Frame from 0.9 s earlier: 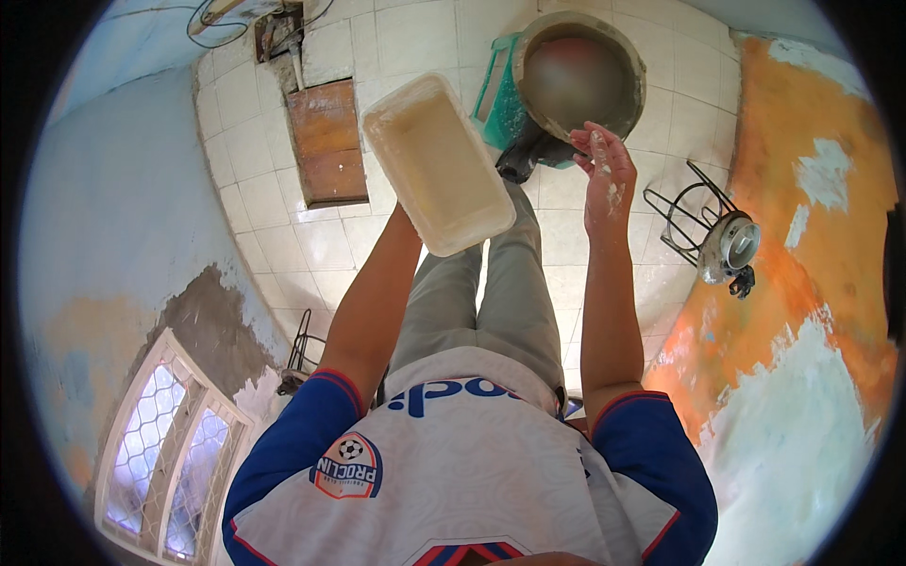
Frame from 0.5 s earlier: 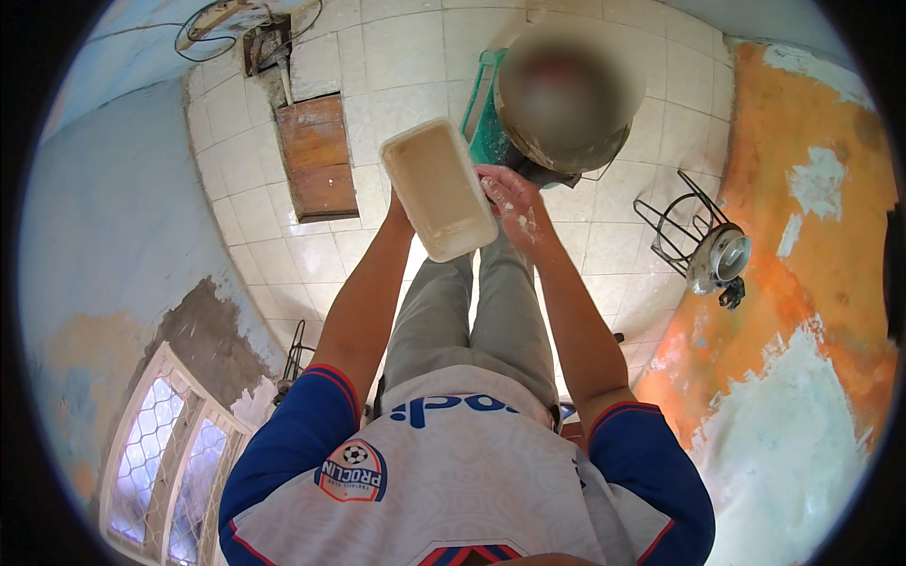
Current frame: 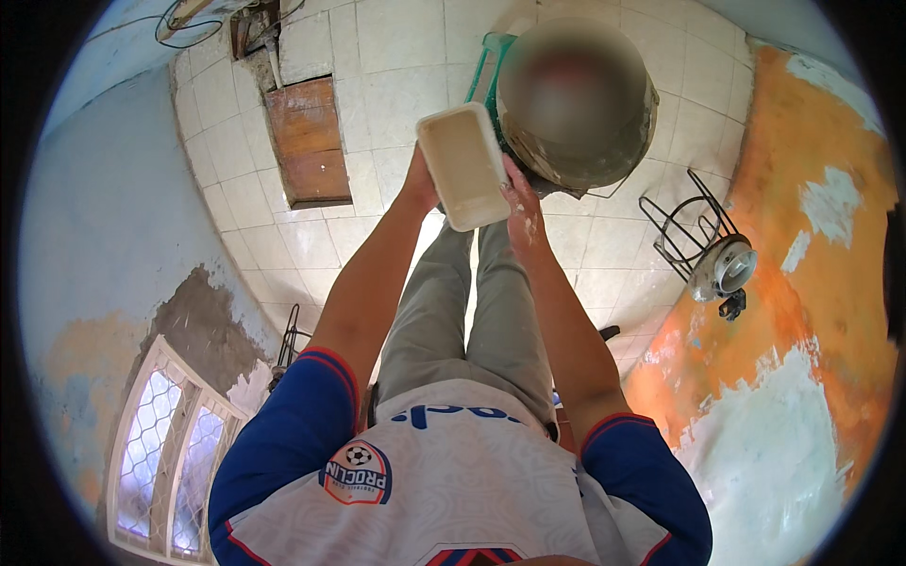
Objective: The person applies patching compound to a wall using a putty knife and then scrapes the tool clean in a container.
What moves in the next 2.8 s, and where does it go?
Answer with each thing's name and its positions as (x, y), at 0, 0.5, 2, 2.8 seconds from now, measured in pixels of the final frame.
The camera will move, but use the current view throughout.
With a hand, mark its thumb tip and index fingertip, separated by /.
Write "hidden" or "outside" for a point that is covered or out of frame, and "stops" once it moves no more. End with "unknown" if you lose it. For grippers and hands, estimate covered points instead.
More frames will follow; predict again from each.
rectangular translucent plastic tub: (464, 166) (486, 165) (496, 161) (496, 158)
left hand: (431, 129)/(458, 127) (438, 134)/(468, 133) (473, 170)/(460, 146) (472, 168)/(461, 142)
right hand: (504, 185)/(500, 160) (522, 199)/(538, 176) (481, 165)/(501, 126) (486, 176)/(508, 135)

